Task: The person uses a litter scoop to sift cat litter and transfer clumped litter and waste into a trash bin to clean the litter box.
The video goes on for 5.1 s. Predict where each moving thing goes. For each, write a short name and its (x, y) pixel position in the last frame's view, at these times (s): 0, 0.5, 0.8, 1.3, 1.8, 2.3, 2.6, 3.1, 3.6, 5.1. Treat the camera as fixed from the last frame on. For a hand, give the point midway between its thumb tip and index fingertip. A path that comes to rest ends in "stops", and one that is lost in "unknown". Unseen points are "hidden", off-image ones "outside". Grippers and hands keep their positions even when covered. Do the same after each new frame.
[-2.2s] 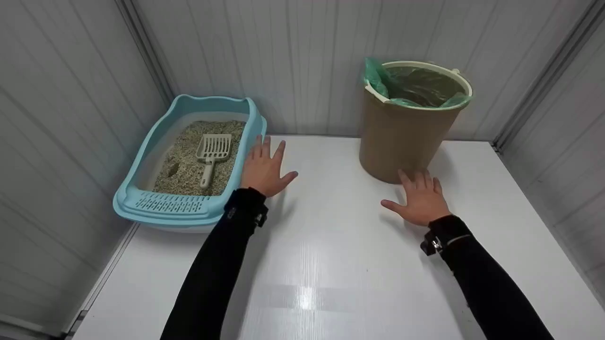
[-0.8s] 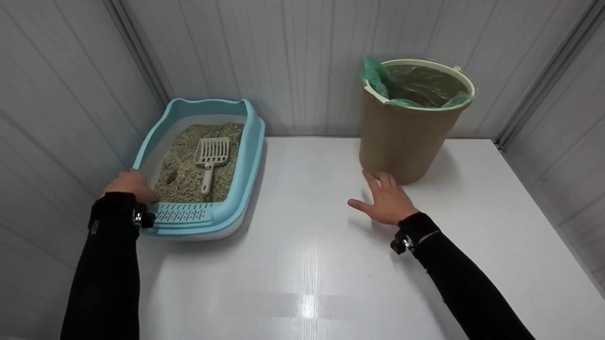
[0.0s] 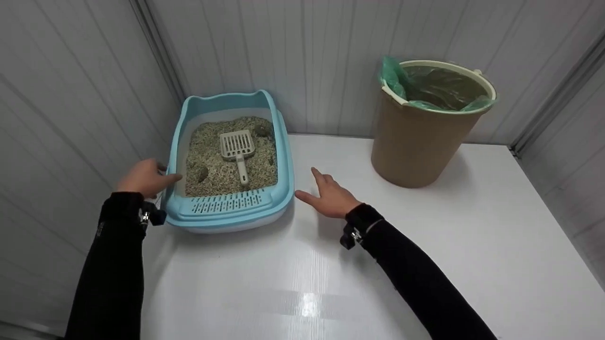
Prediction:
left hand: (174, 175) (178, 178) (178, 177) (178, 174) (179, 171) (176, 170) (176, 169) (179, 164) stops
right hand: (301, 179) (285, 176) (280, 176) (280, 179) (283, 179) (283, 178) (283, 177) (283, 178) (259, 151) (242, 175)

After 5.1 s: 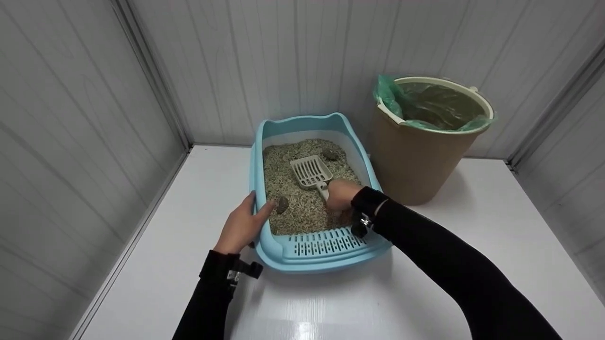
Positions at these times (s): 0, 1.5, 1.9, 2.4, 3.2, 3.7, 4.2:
white slotted litter scoop: (314, 176) (303, 222) (294, 222) (285, 223) (279, 199) (279, 191) (278, 188)
large dark litter clump: (281, 204) (281, 204) (281, 204) (280, 200) (280, 189) (280, 183) (279, 181)

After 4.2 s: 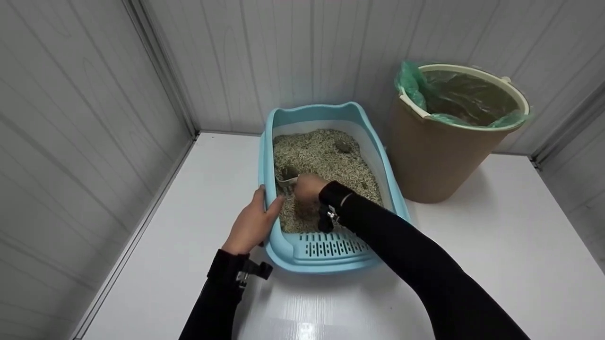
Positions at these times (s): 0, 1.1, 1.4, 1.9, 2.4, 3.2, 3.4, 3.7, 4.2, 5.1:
white slotted litter scoop: (287, 180) (286, 178) (286, 182) (287, 183) (295, 188) (291, 173) (292, 171) (292, 166) (308, 159) (327, 156)
large dark litter clump: (289, 173) (287, 171) (289, 176) (289, 177) (294, 181) (289, 167) (290, 164) (291, 161) (307, 158) (329, 156)
right hand: (299, 191) (296, 195) (299, 202) (300, 196) (314, 199) (301, 188) (301, 186) (302, 182) (319, 183) (339, 180)

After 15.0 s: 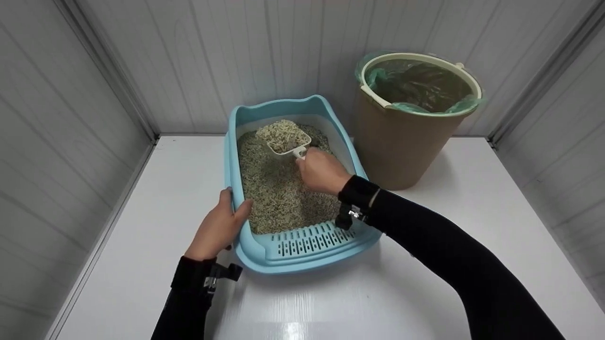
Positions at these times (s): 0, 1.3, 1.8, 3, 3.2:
white slotted litter scoop: (287, 141) (297, 141) (304, 138) stops
right hand: (299, 163) (316, 158) (319, 161) (324, 158) (325, 155)

